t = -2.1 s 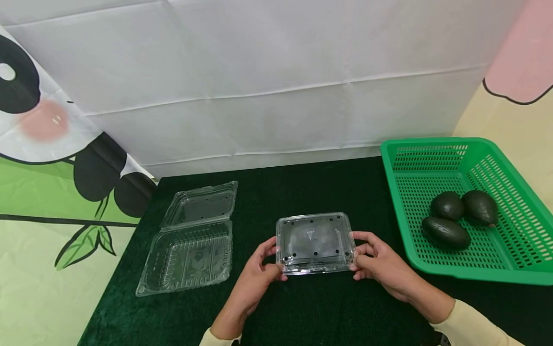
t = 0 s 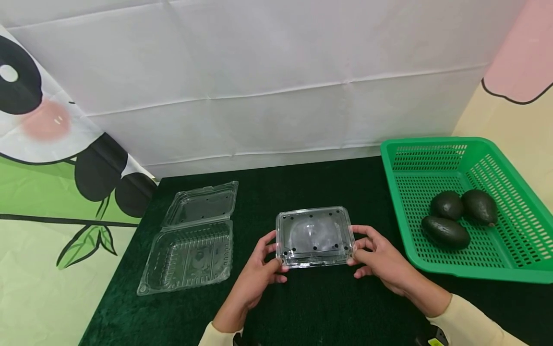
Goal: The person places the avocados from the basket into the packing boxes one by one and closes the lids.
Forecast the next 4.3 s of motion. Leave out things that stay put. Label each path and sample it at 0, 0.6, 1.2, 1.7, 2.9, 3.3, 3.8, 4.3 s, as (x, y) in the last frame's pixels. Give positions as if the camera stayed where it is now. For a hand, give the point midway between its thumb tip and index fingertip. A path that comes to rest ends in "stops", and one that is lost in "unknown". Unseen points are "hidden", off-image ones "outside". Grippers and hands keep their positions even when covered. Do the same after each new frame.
clear plastic clamshell box: (314, 237) (319, 228) (319, 228) (319, 224) hidden (316, 198) stops
left hand: (272, 244) (276, 232) (286, 230) (300, 232) unknown
right hand: (341, 238) (345, 227) (342, 233) (322, 235) unknown

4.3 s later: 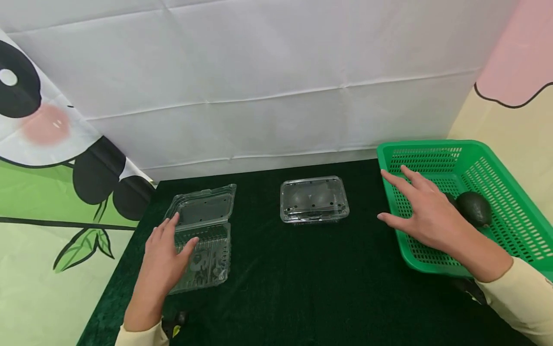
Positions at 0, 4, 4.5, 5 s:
clear plastic clamshell box: (197, 240) (245, 259) (248, 262) (250, 263)
left hand: (180, 226) (197, 266) (201, 270) (202, 268)

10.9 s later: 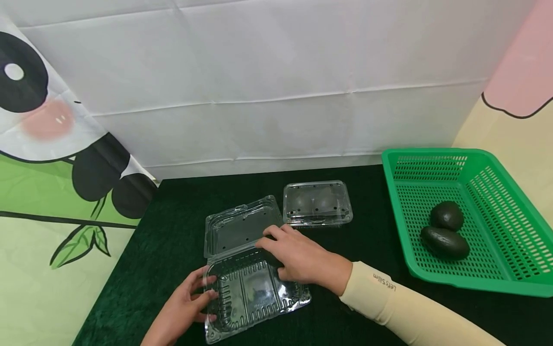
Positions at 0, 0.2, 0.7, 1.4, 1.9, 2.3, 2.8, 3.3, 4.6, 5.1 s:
right hand: (260, 257) (258, 260) (259, 264) (274, 259) (320, 229) (340, 218) (368, 208) (388, 200) unknown

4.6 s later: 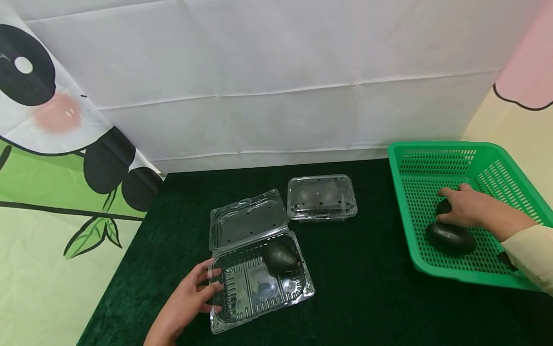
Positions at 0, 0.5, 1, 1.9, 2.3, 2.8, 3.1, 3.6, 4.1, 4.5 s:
dark green avocado: hidden hidden hidden (411, 184) (398, 183) (380, 185) (364, 187) (332, 198) (301, 212) (291, 216)

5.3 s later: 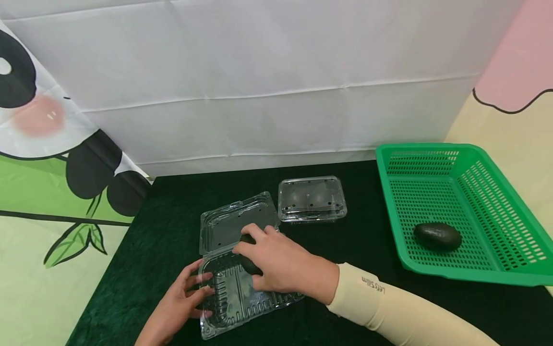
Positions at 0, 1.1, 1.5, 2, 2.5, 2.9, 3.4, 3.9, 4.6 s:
dark green avocado: (254, 258) (252, 292) (252, 292) (246, 290) stops
right hand: (234, 265) (234, 305) (235, 304) (238, 301) (267, 263) (304, 231) (340, 208) (377, 201) (402, 212)

